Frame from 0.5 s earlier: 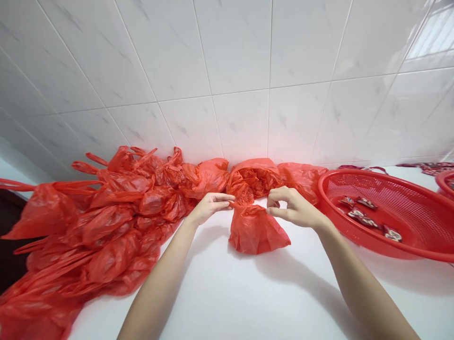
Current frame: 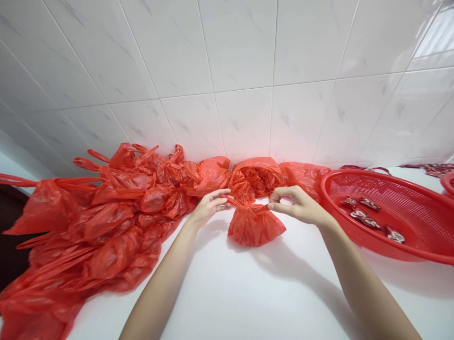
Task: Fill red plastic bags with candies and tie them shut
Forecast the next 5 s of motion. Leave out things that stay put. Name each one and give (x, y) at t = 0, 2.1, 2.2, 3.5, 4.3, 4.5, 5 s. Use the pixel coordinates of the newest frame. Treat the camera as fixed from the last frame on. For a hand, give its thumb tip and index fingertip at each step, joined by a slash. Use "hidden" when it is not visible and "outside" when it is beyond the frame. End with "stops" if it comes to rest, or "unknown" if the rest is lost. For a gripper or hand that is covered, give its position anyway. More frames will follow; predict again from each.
knotted red plastic bag of candies: (254, 225) hidden (129, 171) stops
red plastic bag: hidden (243, 189) (243, 189) (280, 220) (275, 203) (273, 201) (278, 210)
right hand: (268, 204)/(276, 211) (294, 232)/(296, 237) (293, 234)/(295, 239) (300, 213)/(292, 211) (339, 201)/(323, 187) (307, 219)/(324, 187) (301, 214)/(311, 197)

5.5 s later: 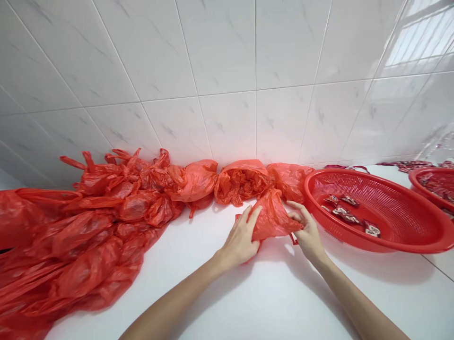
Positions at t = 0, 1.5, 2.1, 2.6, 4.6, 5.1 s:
red plastic bag: (271, 219) (270, 263) (258, 231) (262, 231) (276, 246) (275, 245)
left hand: (254, 239)/(260, 206) (257, 259)/(238, 253) (228, 243)/(240, 227) (247, 238)/(252, 242) (245, 260)/(250, 261) (245, 258)/(250, 262)
right hand: (286, 224)/(286, 205) (269, 258)/(287, 265) (279, 240)/(275, 217) (272, 249)/(265, 229) unknown

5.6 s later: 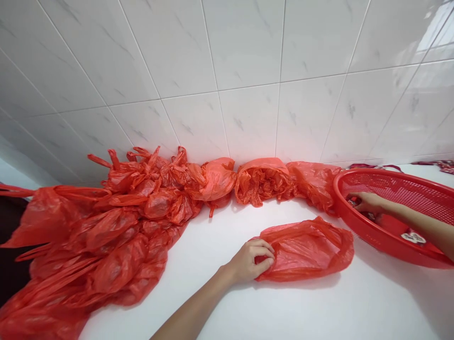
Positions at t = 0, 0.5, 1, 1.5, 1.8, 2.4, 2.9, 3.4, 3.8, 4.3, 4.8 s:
red plastic bag: (305, 249) (303, 251) (288, 236) (275, 231) (273, 230) (281, 228) stops
handful of red wrapped candies: hidden (359, 202) (295, 206) (275, 232) (281, 228) stops
red wrapped candy: hidden hidden hidden hidden hidden (287, 243) (289, 244) (277, 246) (282, 252) stops
left hand: (272, 261)/(277, 267) (268, 254)/(273, 256) (261, 244)/(268, 227) (256, 246)/(263, 221) (257, 250)/(270, 242) (272, 240)/(277, 237) (274, 240)/(276, 235) (276, 243)/(280, 243) (276, 242)/(282, 245) (272, 241)/(279, 246) (272, 241)/(273, 248)

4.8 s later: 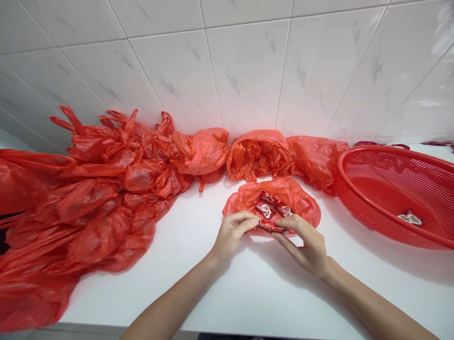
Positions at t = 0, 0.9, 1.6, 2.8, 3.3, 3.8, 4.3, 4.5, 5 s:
left hand: (261, 219)/(262, 226) (258, 213)/(256, 229) (269, 234)/(270, 218) (269, 234)/(275, 222) (267, 234)/(275, 224) (266, 235)/(276, 226) stops
right hand: (276, 232)/(273, 225) (276, 230)/(276, 225) (268, 235)/(264, 216) (279, 232)/(277, 224) (279, 238)/(276, 223) (281, 237)/(279, 227) (281, 236)/(279, 229) (281, 235)/(279, 230) (282, 237)/(282, 234)

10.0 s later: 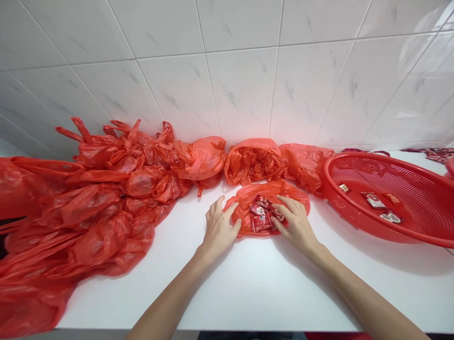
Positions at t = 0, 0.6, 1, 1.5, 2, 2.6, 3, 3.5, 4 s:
red plastic bag: (266, 209) (276, 197) (265, 189) (272, 219) (274, 199) (261, 214) (260, 217) (268, 225) (281, 225)
handful of red wrapped candies: (264, 209) (271, 202) hidden hidden hidden hidden hidden hidden hidden
left hand: (236, 218)/(238, 204) (236, 192)/(237, 184) (205, 143)/(201, 130) (281, 170)/(280, 150) (258, 160)/(255, 146) (258, 184)/(270, 172) (265, 184)/(270, 167) (281, 197)/(289, 190) (284, 219)/(289, 230)
right hand: (274, 215)/(270, 205) (319, 189)/(307, 178) (326, 149)/(321, 151) (277, 162)/(276, 167) (306, 166)/(294, 175) (264, 199)/(266, 207) (270, 185)/(277, 203) (284, 193)/(282, 211) (288, 193)/(275, 196)

